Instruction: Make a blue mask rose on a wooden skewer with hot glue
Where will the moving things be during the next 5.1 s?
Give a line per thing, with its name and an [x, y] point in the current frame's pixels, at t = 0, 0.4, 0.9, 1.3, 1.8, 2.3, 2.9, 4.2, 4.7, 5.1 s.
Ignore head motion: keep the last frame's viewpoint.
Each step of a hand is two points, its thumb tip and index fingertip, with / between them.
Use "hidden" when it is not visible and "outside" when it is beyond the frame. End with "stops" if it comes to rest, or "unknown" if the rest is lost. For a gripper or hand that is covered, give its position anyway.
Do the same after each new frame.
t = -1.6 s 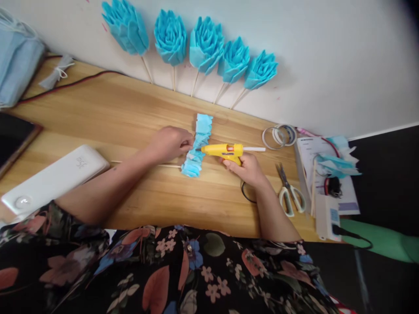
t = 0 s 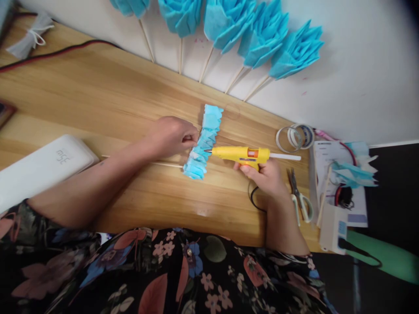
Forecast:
yellow hot glue gun: [245, 155] [242, 152] [241, 151] [243, 151] [245, 147] [242, 148] [242, 149] [241, 143] [246, 144] [244, 149]
left hand: [192, 142]/[191, 145] [192, 141]/[190, 145] [192, 141]/[191, 144] [193, 141]/[190, 145] [193, 142]/[192, 144] [195, 141]/[200, 138] [196, 141]/[200, 141] [166, 161]/[164, 156] [163, 158]/[158, 164] [160, 164]/[160, 171]
right hand: [237, 166]/[236, 169] [235, 162]/[234, 167] [234, 162]/[236, 166] [235, 161]/[238, 167] [237, 158]/[234, 162] [234, 158]/[234, 164] [233, 159]/[235, 162] [235, 155]/[235, 161] [241, 155]/[239, 161] [238, 161]/[235, 163]

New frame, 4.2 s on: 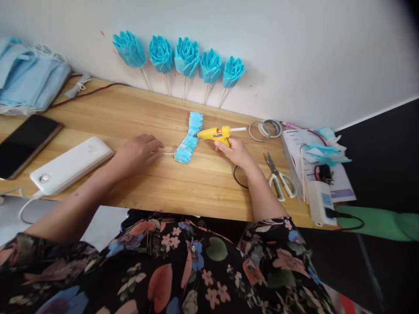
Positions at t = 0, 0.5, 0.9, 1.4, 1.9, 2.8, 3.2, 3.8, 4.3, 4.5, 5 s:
yellow hot glue gun: [217, 134] [223, 135] [222, 139] [225, 137] [220, 148] [221, 150] [223, 152] [219, 155] [225, 152] [228, 141] [229, 135]
left hand: [162, 151]/[161, 151] [159, 149]/[157, 157] [158, 154]/[159, 161] [157, 159]/[163, 165] [160, 158]/[160, 166] [162, 156]/[159, 165] [164, 155]/[160, 165] [162, 154]/[161, 163] [158, 159]/[161, 166] [157, 160]/[161, 165] [159, 155]/[161, 162]
right hand: [214, 142]/[218, 151] [219, 143]/[221, 150] [218, 148]/[218, 152] [220, 143]/[216, 151] [216, 155]/[216, 159] [217, 158]/[218, 158] [218, 161]/[216, 161] [213, 162]/[215, 162] [218, 159]/[220, 161] [225, 146]/[223, 154] [227, 140]/[225, 151]

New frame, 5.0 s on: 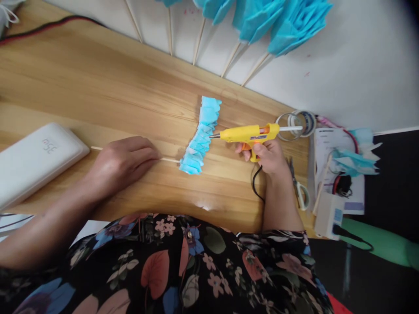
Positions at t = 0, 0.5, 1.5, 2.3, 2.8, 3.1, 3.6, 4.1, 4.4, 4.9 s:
yellow hot glue gun: [253, 134] [250, 132] [250, 133] [249, 133] [247, 135] [247, 133] [247, 133] [265, 118] [264, 115] [267, 114]
blue pleated mask strip on a wooden skewer: [202, 139] [202, 136] [189, 153] [190, 149] [190, 170] [191, 174] [192, 166] [192, 149] stops
left hand: [154, 156]/[158, 162] [158, 152]/[159, 156] [148, 162]/[149, 163] [155, 157]/[159, 156] [160, 171]/[162, 166] [178, 165]/[177, 161] [189, 128]/[189, 127] [193, 99]/[194, 99] [184, 96]/[192, 86] [183, 110]/[190, 107]
right hand: [251, 145]/[241, 153] [251, 142]/[240, 151] [253, 146]/[242, 151] [252, 145]/[241, 149] [252, 147]/[240, 150] [251, 144]/[238, 148] [252, 145]/[237, 147] [268, 123]/[245, 124] [253, 125]/[245, 120] [258, 121]/[250, 117]

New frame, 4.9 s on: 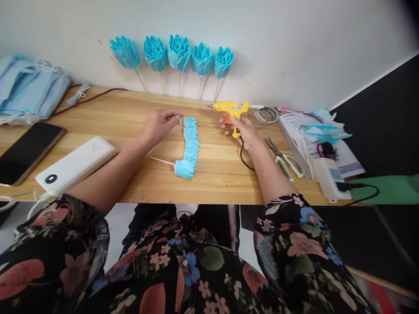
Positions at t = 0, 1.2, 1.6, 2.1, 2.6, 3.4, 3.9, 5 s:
blue pleated mask strip on a wooden skewer: [190, 149] [190, 151] [189, 151] [190, 134] stops
white power bank with cable: [77, 164] [77, 164] [77, 164] [77, 164] [77, 164] [77, 164] [80, 160] [92, 131]
left hand: [178, 118]/[182, 117] [181, 119]/[185, 121] [183, 120]/[184, 122] [187, 99]/[191, 100] [179, 98]/[186, 92] [142, 159]/[149, 155] [105, 153]/[93, 139] [163, 121]/[167, 117]
right hand: [228, 113]/[224, 115] [227, 114]/[223, 118] [226, 113]/[223, 117] [230, 110]/[226, 115] [235, 108]/[228, 113] [237, 108]/[234, 111] [236, 110]/[232, 112] [228, 115]/[227, 115]

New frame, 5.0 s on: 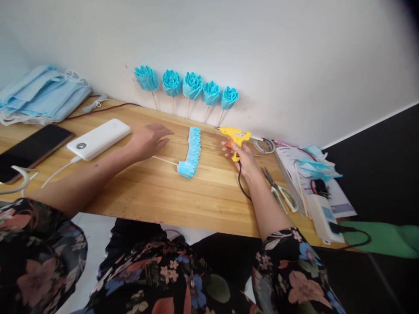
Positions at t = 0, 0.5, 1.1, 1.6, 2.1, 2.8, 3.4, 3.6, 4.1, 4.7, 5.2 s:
yellow hot glue gun: [236, 136] [227, 136] [218, 134] [220, 148] [220, 152] stops
left hand: [168, 139]/[172, 134] [166, 145]/[165, 150] [166, 146]/[165, 150] [168, 158]/[163, 159] [167, 157]/[164, 164] stops
right hand: [229, 142]/[228, 141] [221, 140]/[221, 140] [211, 141]/[212, 143] [217, 157]/[216, 162] [217, 161]/[218, 167] [215, 164]/[217, 169] [218, 163]/[218, 167] [214, 164]/[215, 167] stops

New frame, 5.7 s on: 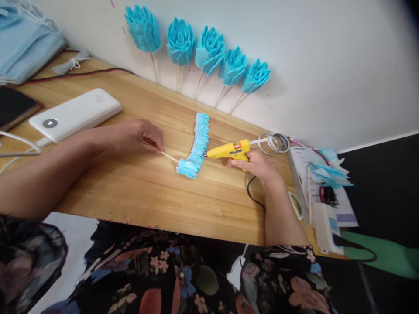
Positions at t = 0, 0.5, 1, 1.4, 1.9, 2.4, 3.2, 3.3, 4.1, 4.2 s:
yellow hot glue gun: [232, 151] [232, 147] [231, 147] [231, 146] [233, 146] [231, 145] [231, 144] [233, 144] [240, 141] [240, 141]
right hand: [228, 163]/[229, 165] [228, 158]/[227, 163] [227, 158]/[227, 164] [226, 158]/[228, 163] [228, 158]/[230, 163] [225, 156]/[227, 162] [225, 155]/[230, 162] [226, 155]/[230, 163] [234, 150]/[233, 156] [234, 149]/[234, 156]

